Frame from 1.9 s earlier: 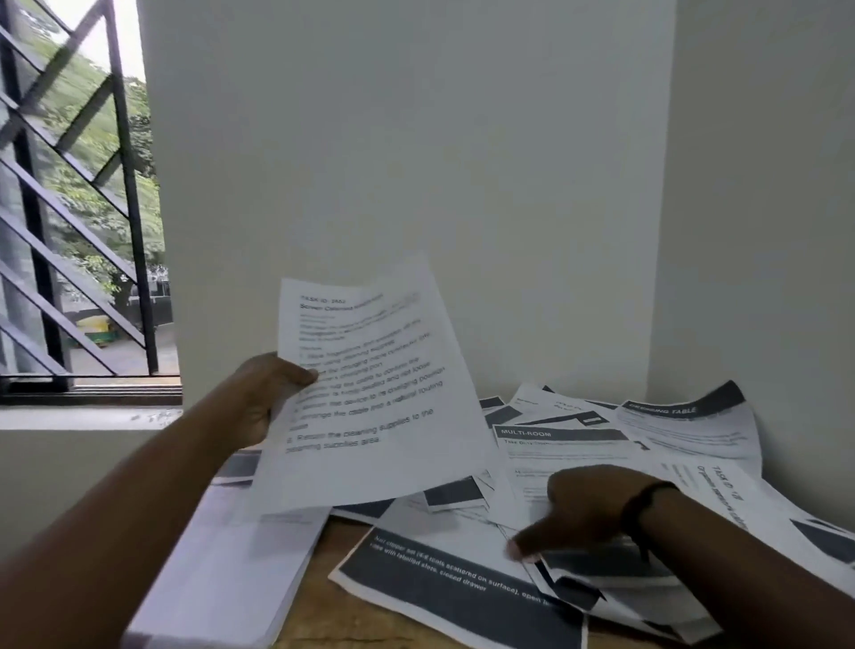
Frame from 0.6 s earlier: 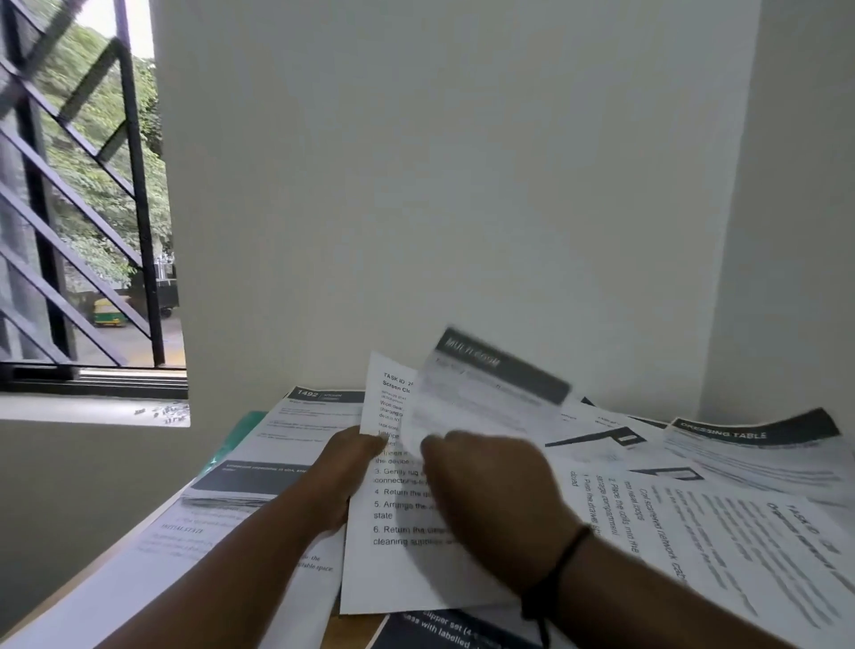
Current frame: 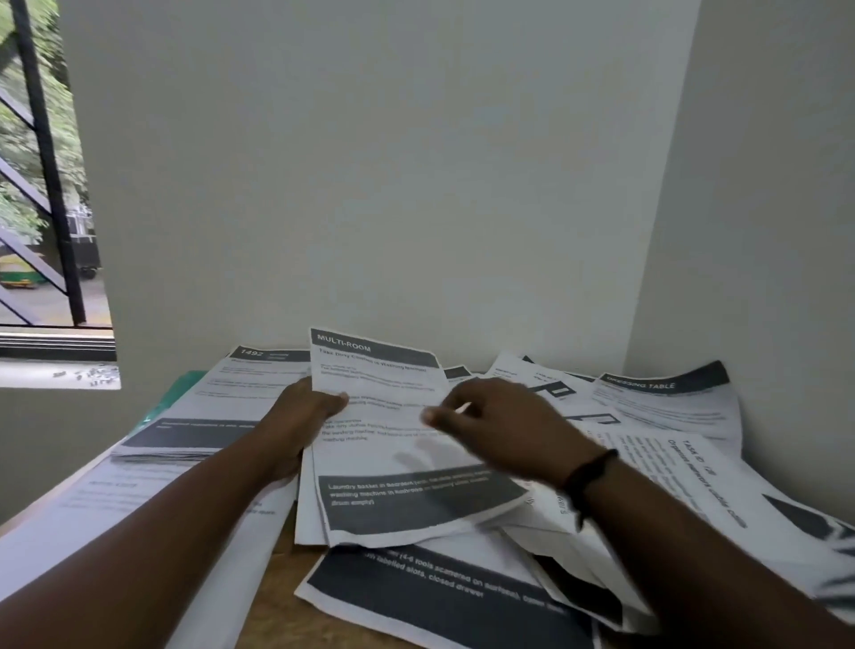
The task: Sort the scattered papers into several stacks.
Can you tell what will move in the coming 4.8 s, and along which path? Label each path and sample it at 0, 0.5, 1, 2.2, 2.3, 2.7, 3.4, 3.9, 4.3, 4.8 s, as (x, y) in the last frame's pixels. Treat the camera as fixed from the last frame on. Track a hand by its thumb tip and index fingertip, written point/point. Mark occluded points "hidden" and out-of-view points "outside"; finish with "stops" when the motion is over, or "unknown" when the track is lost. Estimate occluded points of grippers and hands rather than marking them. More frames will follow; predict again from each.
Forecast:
bunch of printed task sheets: (401, 448) (407, 452) (406, 453) (370, 454) (370, 450) (394, 453) (376, 422) (366, 429) (369, 430) (406, 445)
Multi-room laundry sheet: (401, 439) (410, 443) (410, 443) (301, 462) (301, 465) hidden hidden hidden hidden hidden
Task ID 120 sheet: (661, 502) (645, 503) (641, 494) (395, 441) (397, 436) (390, 441) (384, 417) (374, 423) (373, 423) (334, 354)
sheet numbered 3639: hidden hidden hidden hidden hidden (546, 471) (544, 464) (544, 457) (561, 339) (418, 435)
left hand: (346, 397)/(353, 381) (365, 400)/(369, 401) (365, 397)/(369, 399) (324, 363)/(354, 383) (325, 358)/(356, 380) (353, 397)/(358, 385) (327, 383)/(329, 372) (322, 385)/(324, 374) (322, 388)/(323, 375) (332, 371)/(350, 378)
right hand: (445, 411)/(466, 423) (700, 518)/(723, 492) (735, 463)/(748, 473) (429, 336)/(407, 340) (431, 336)/(409, 337) (459, 333)/(469, 325) (526, 437)/(564, 426) (557, 423)/(585, 418) (630, 300)/(626, 303) (481, 377)/(485, 390)

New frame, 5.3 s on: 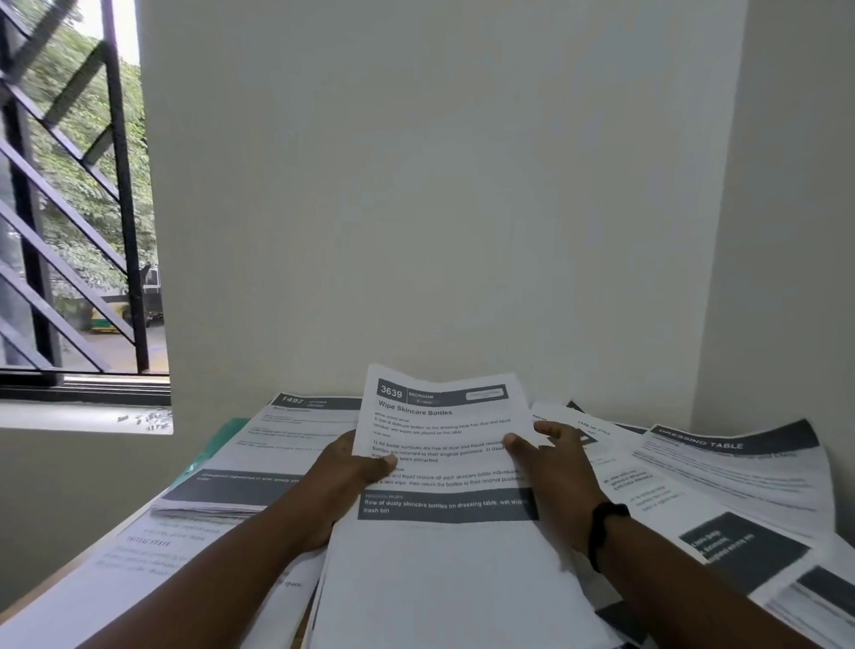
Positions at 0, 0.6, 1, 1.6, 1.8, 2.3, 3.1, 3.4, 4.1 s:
bunch of printed task sheets: (452, 515) (376, 434) (390, 463) (415, 493) (420, 491) (430, 496) (409, 484) stops
sheet numbered 3639: (452, 508) (376, 431) (388, 458) (347, 495) (336, 494) hidden hidden hidden hidden
sheet with printed table: hidden (552, 522) (583, 447) (467, 451) (453, 466) (439, 492) (420, 479) (416, 478) (381, 504)
sheet numbered 2936: (681, 515) (681, 515) (681, 515) (681, 515) (681, 515) (681, 515) (618, 525) (624, 504) (488, 456)
left hand: (399, 461)/(400, 440) (323, 413)/(318, 392) (341, 433)/(337, 408) (358, 436)/(365, 423) (353, 420)/(363, 416) (367, 444)/(366, 422) (352, 443)/(348, 421) (350, 441)/(345, 420) (363, 429)/(363, 416)
right hand: (502, 433)/(524, 427) (555, 507)/(602, 466) (629, 424)/(633, 430) (532, 427)/(531, 441) (514, 452)/(521, 469) (505, 461)/(499, 457) (655, 492)/(674, 486) (668, 444)/(673, 449) (556, 430)/(564, 444)

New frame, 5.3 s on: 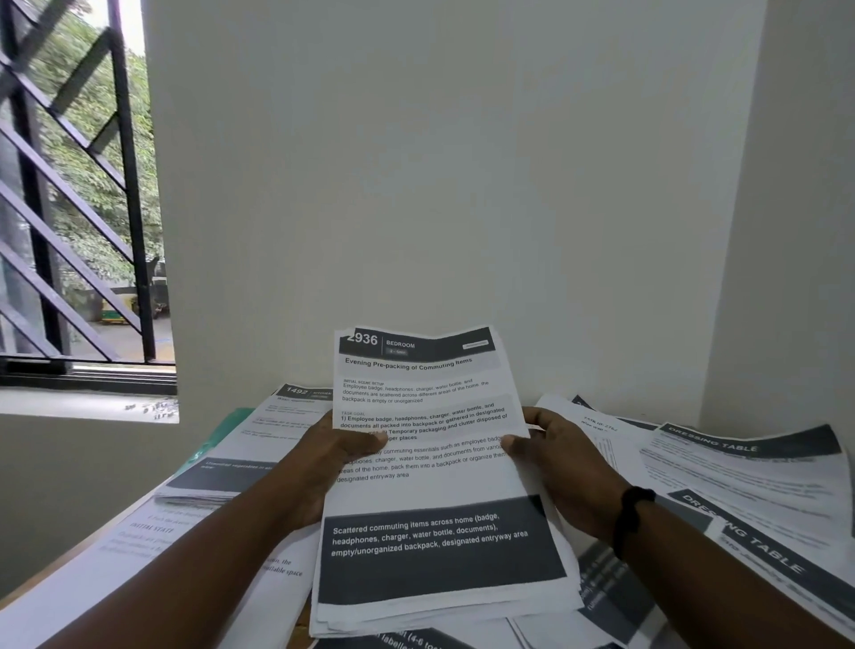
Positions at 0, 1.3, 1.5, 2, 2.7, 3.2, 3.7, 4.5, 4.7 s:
bunch of printed task sheets: (438, 482) (317, 379) (322, 383) (325, 386) (378, 435) (431, 474) (454, 340) (468, 380) (466, 359)
sheet numbered 2936: (438, 475) (319, 379) (323, 386) (323, 389) (378, 437) (335, 481) hidden hidden hidden
Multi-room cloth wiping sheet: (608, 569) (552, 520) (551, 519) (561, 507) (619, 334) (450, 476) (464, 333) (472, 376) (468, 358)
left hand: (391, 446)/(391, 414) (289, 382)/(288, 368) (289, 384)/(285, 372) (290, 386)/(279, 375) (340, 422)/(336, 398) (368, 415)/(385, 413) (385, 337)/(385, 318) (425, 408)/(424, 395) (419, 387)/(411, 376)
right hand: (502, 448)/(498, 424) (556, 507)/(595, 473) (562, 505)/(597, 462) (577, 503)/(606, 488) (629, 368)/(618, 369) (509, 435)/(505, 456) (551, 357)/(537, 355) (532, 403)/(525, 398) (535, 395)/(529, 388)

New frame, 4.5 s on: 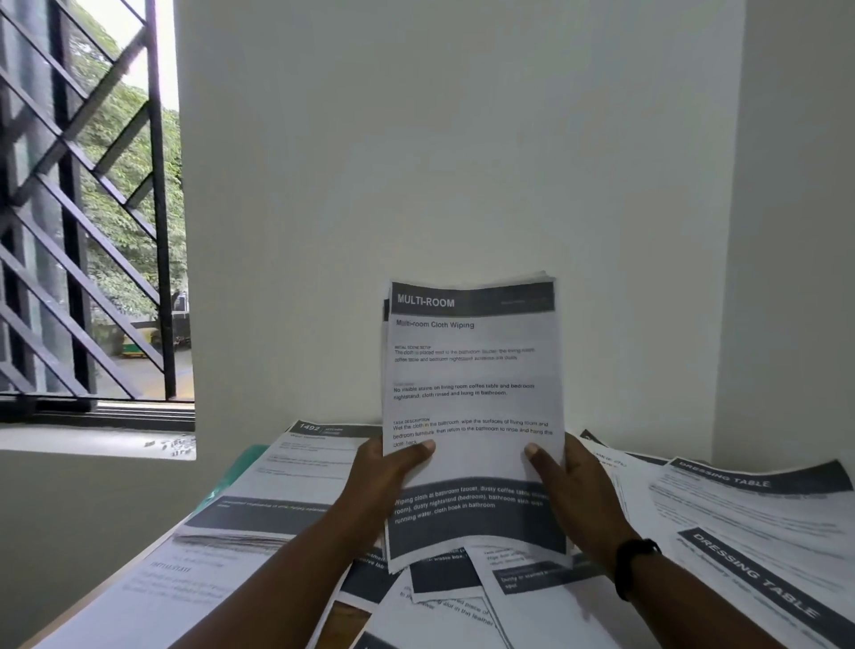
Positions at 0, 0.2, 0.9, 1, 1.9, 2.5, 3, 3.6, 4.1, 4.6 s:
bunch of printed task sheets: (473, 418) (469, 398) (472, 400) (476, 426) (323, 393) (247, 512) (242, 559) (191, 566) stops
Multi-room cloth wiping sheet: (473, 418) (469, 400) (472, 403) (476, 427) (322, 390) (247, 509) (242, 556) (191, 563) stops
Dressing Table eyebrow pencil sheet: (444, 569) (444, 569) (444, 569) (444, 569) (444, 569) (444, 569) (444, 569) (444, 569) (444, 569) (415, 504)
sheet numbered 2748: (554, 589) (554, 589) (554, 589) (554, 589) (554, 589) (554, 589) (554, 589) (555, 585) (538, 559) (582, 558)
left hand: (431, 447)/(430, 434) (424, 427)/(417, 415) (426, 421)/(421, 415) (435, 440)/(430, 436) (317, 450)/(318, 461) (286, 551)/(287, 548) (302, 546)/(349, 573) (379, 415)/(386, 429) (374, 474)/(376, 486) (377, 473)/(382, 481)
right hand: (534, 441)/(528, 436) (536, 434)/(531, 427) (528, 432)/(521, 436) (518, 451)/(515, 449) (521, 449)/(520, 463) (516, 505)/(526, 516) (512, 524)/(529, 529) (474, 533)/(489, 530) (418, 606)/(429, 547) (446, 517)/(469, 533)

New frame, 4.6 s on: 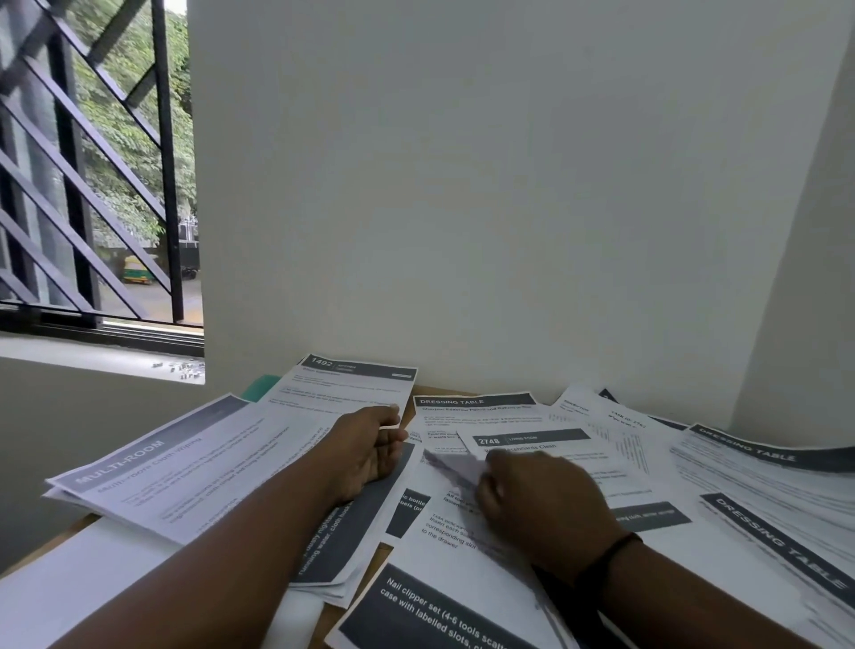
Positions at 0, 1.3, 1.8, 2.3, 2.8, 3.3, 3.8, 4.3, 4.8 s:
Dressing Table eyebrow pencil sheet: (468, 448) (419, 394) (427, 439) (435, 484) (427, 585) (434, 518) hidden hidden hidden
Dressing Table nail clipper sheet: (448, 582) (449, 586) (541, 444) (664, 254) (427, 466) (411, 438) (405, 494) (398, 495) (406, 493)
Dressing Table bottle label sheet: (412, 506) (412, 506) (412, 506) (412, 506) (412, 506) (412, 506) (464, 425) (476, 387) (567, 227)
sheet numbered 2748: (621, 515) (689, 499) stops
left hand: (398, 413)/(403, 421) (358, 390)/(361, 383) unknown
right hand: (476, 463)/(498, 480) outside unknown

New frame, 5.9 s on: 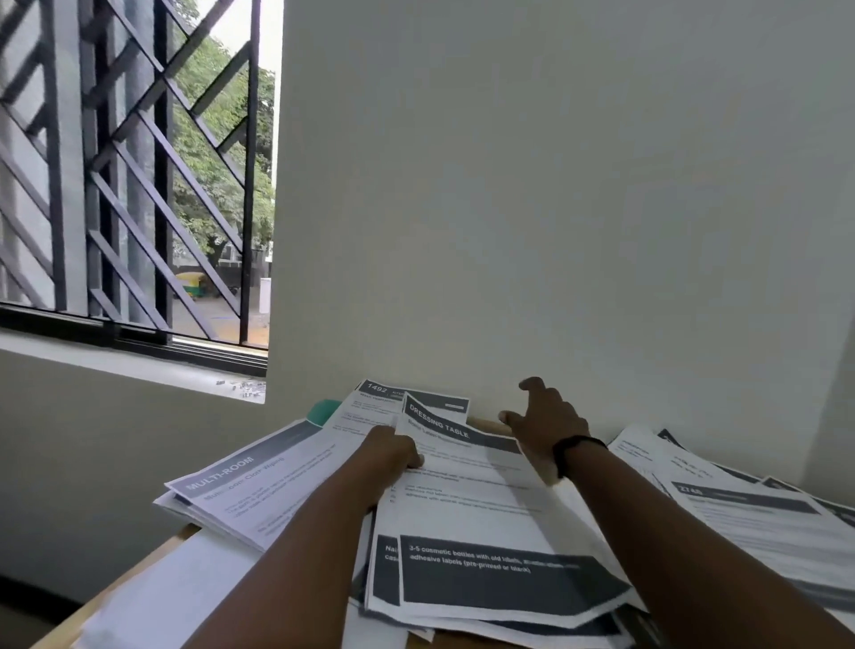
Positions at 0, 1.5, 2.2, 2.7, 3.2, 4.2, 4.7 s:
Dressing Table nail clipper sheet: (385, 562) (449, 595) (456, 613) (453, 604) hidden hidden hidden
Dressing Table bottle label sheet: (481, 515) (544, 536) (557, 548) (546, 536) (478, 449) hidden hidden
Dressing Table compact powder sheet: hidden outside outside (765, 480) (606, 560) (606, 603) (612, 603)
left hand: (421, 455)/(403, 443) (485, 474)/(495, 459) (491, 478)/(501, 458) (482, 464)/(495, 448) (496, 434)/(516, 451) (497, 504)/(512, 481) (496, 505)/(514, 483)
right hand: (513, 417)/(530, 394) outside outside (759, 359)/(759, 375) (633, 451)/(629, 464) outside outside

